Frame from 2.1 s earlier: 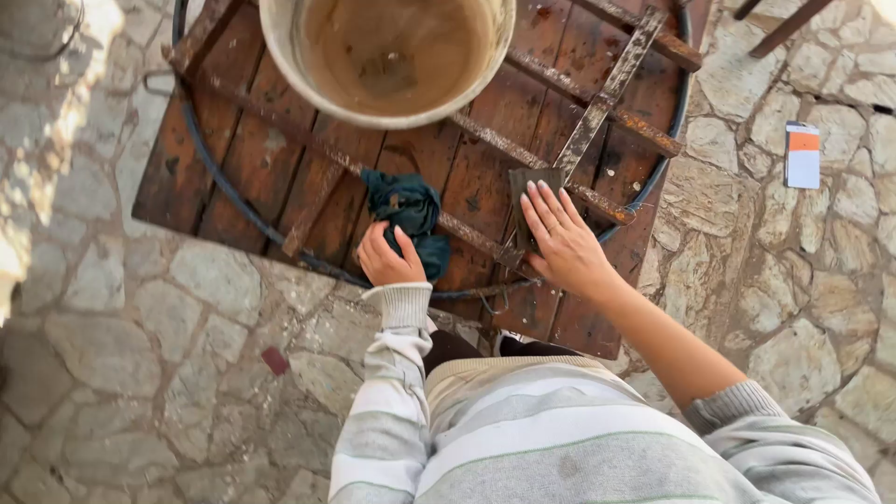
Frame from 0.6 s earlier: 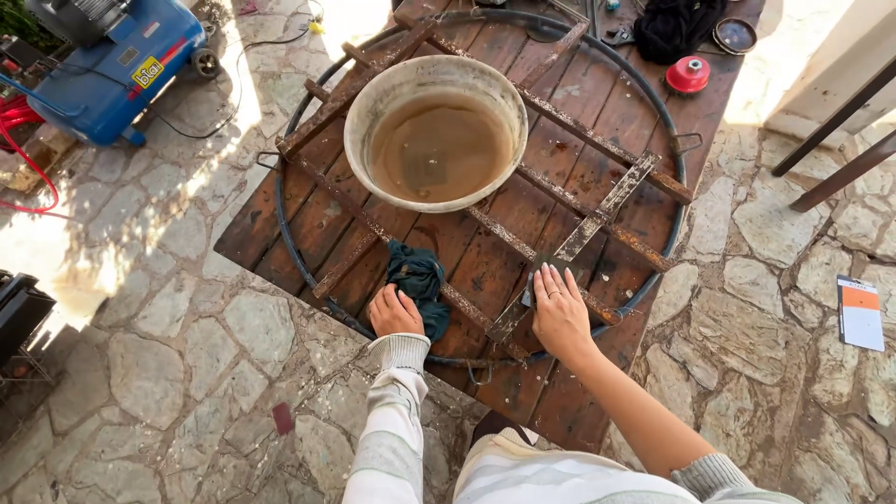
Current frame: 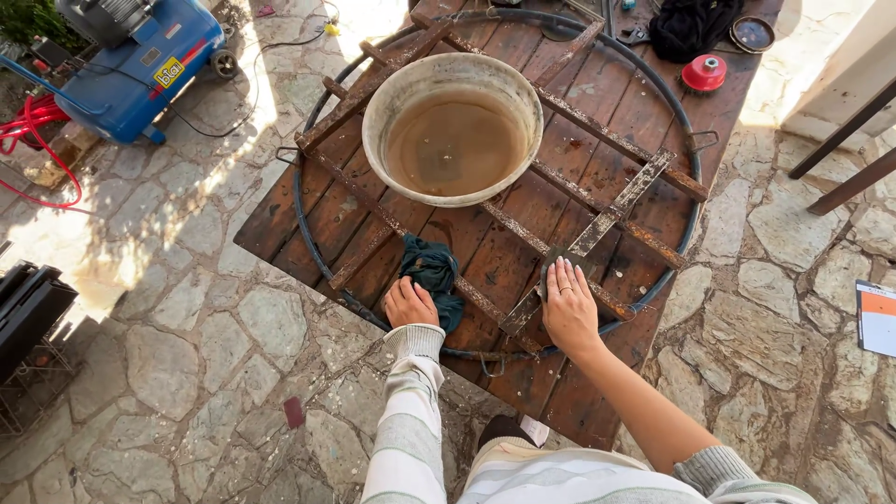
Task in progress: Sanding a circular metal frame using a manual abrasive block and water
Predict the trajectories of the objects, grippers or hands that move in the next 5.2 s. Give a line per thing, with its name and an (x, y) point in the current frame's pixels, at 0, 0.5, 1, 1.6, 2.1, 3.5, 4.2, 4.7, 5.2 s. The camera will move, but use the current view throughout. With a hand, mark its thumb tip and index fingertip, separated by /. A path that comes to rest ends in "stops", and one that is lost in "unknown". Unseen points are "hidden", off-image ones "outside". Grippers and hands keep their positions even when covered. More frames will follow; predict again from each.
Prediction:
dark sandpaper sheet: (563, 273) (527, 294) (556, 284) (521, 303) (518, 299) (571, 265) (533, 304) (523, 314) (550, 281)
right hand: (540, 297)/(551, 265) (509, 325)/(510, 299) (534, 314)/(541, 288) (518, 331)/(518, 308) (513, 328)/(505, 307) (556, 289)/(556, 274) (529, 333)/(523, 315) (518, 341)/(511, 322) (541, 309)/(533, 289)

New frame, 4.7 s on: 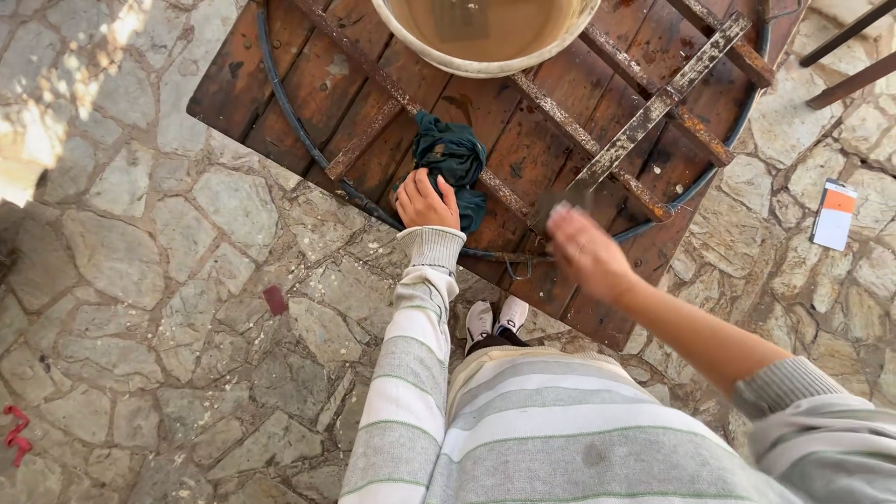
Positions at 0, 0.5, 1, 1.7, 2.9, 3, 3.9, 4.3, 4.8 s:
dark sandpaper sheet: (561, 213) (596, 176) (589, 184) (581, 182) (549, 213) (609, 159) (579, 187) (633, 147) (619, 130)
left hand: (438, 178)/(424, 169) (439, 177)/(424, 168) (441, 179)/(426, 169) (458, 200)/(442, 187) (451, 193)/(431, 185) stops
right hand: (552, 243)/(549, 222) (580, 208)/(576, 184) (585, 220)/(576, 197) (584, 218)/(572, 193) (565, 248)/(543, 227) (612, 194)/(604, 172) (587, 220)/(571, 199) (620, 178)/(623, 154) (616, 163)/(608, 139)

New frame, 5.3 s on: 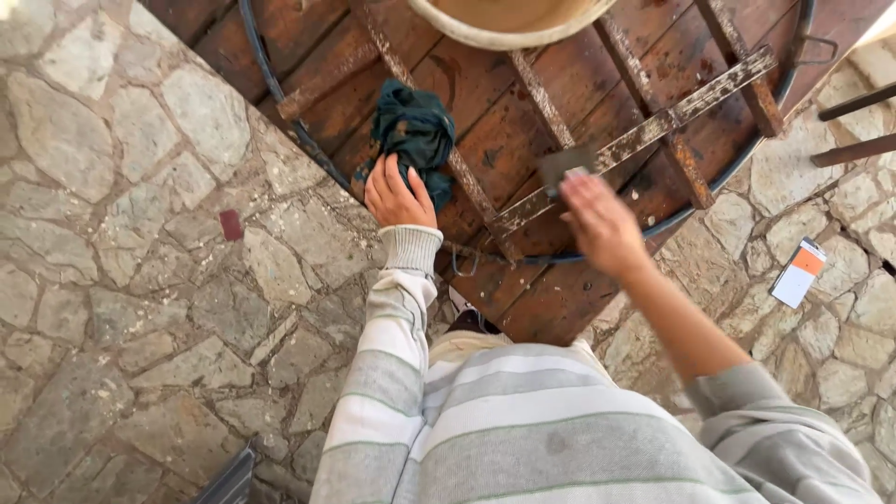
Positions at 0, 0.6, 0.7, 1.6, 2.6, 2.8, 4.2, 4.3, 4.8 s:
dark sandpaper sheet: (568, 172) (594, 155) (671, 113) (526, 199) (505, 211) (541, 180) (538, 194) (585, 169) (547, 190)
right hand: (562, 212)/(559, 188) (585, 200)/(583, 173) (658, 149)/(651, 130) (522, 235)/(521, 215) (519, 234)/(520, 215) (541, 214)/(539, 193) (529, 227)/(528, 204) (562, 204)/(571, 180) (547, 210)/(556, 189)

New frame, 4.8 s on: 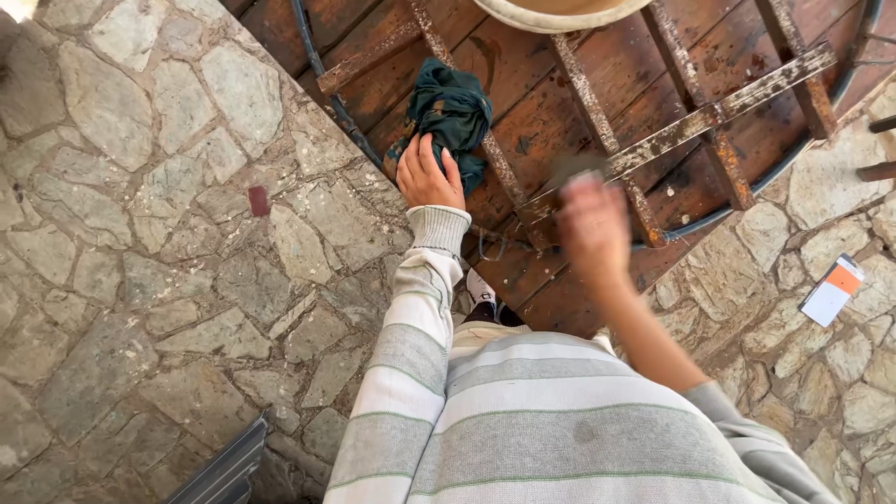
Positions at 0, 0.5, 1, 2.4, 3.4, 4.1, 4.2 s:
dark sandpaper sheet: (580, 178) (533, 201) (562, 190) (603, 170) (562, 180) (590, 177) (526, 208)
right hand: (579, 198)/(590, 177) (514, 235)/(516, 210) (549, 224)/(552, 201) (584, 201)/(588, 178) (559, 208)/(558, 183) (566, 211)/(574, 187) (510, 246)/(514, 222)

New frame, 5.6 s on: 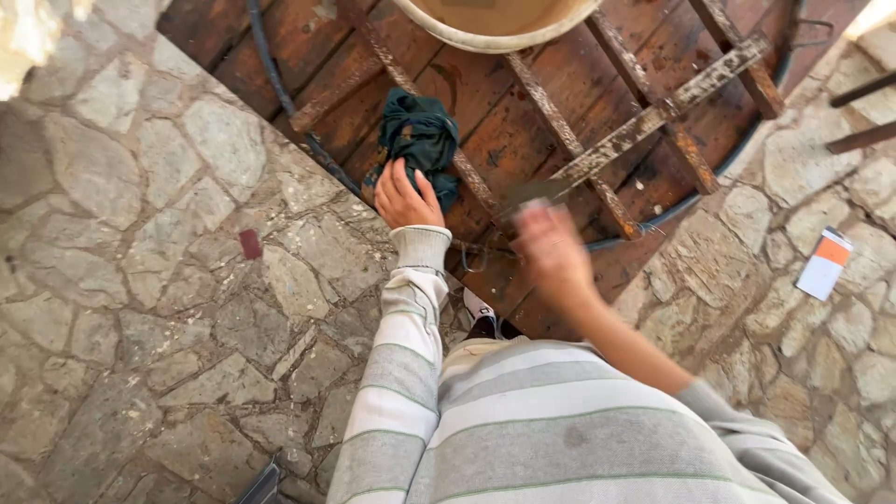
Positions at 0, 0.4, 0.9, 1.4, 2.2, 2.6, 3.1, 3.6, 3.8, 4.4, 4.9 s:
dark sandpaper sheet: (532, 204) (507, 199) (545, 198) (615, 146) (590, 163) (564, 180) (544, 196) (548, 178) (595, 170) (571, 191) (519, 200)
right hand: (528, 237)/(519, 217) (508, 227)/(502, 210) (538, 230)/(532, 209) (594, 176)/(600, 152) (585, 199)/(584, 176) (569, 210)/(572, 188) (537, 231)/(540, 208) (545, 207)/(543, 186) (572, 200)/(579, 177) (562, 226)/(564, 205) (510, 236)/(511, 212)

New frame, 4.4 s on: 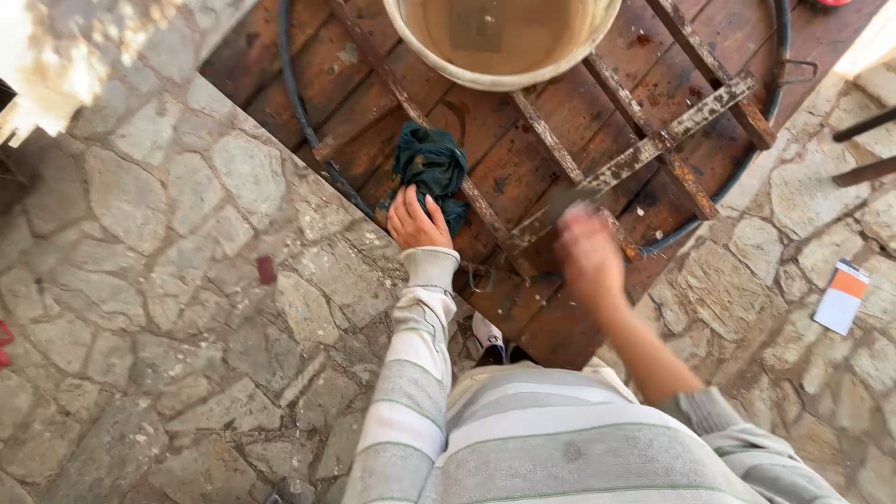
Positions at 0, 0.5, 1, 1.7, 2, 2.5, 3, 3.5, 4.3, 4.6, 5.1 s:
dark sandpaper sheet: (575, 209) (526, 218) (612, 173) (530, 216) (517, 225) (580, 192) (594, 191) (507, 230) (689, 198) (765, 137) (852, 128)
dark teal rag: (430, 169) (430, 169) (430, 169) (430, 169) (430, 169) (430, 169) (430, 169) (430, 169) (369, 189) (612, 123) (635, 145)
left hand: (427, 198)/(413, 185) (424, 193)/(410, 180) (426, 194)/(412, 182) (425, 194)/(411, 182) (424, 196)/(409, 183) (423, 196)/(409, 182) (425, 196)/(411, 183) (427, 191)/(409, 177) (370, 186)/(336, 186) (625, 151)/(604, 132) (588, 193)/(613, 150)
right hand: (568, 242)/(569, 222) (517, 252)/(517, 229) (592, 203)/(599, 179) (531, 241)/(528, 218) (513, 259)/(506, 236) (588, 206)/(585, 192) (573, 217)/(578, 194) (496, 266)/(494, 242) (738, 190)/(719, 197) (816, 127)/(798, 138) outside/(890, 125)

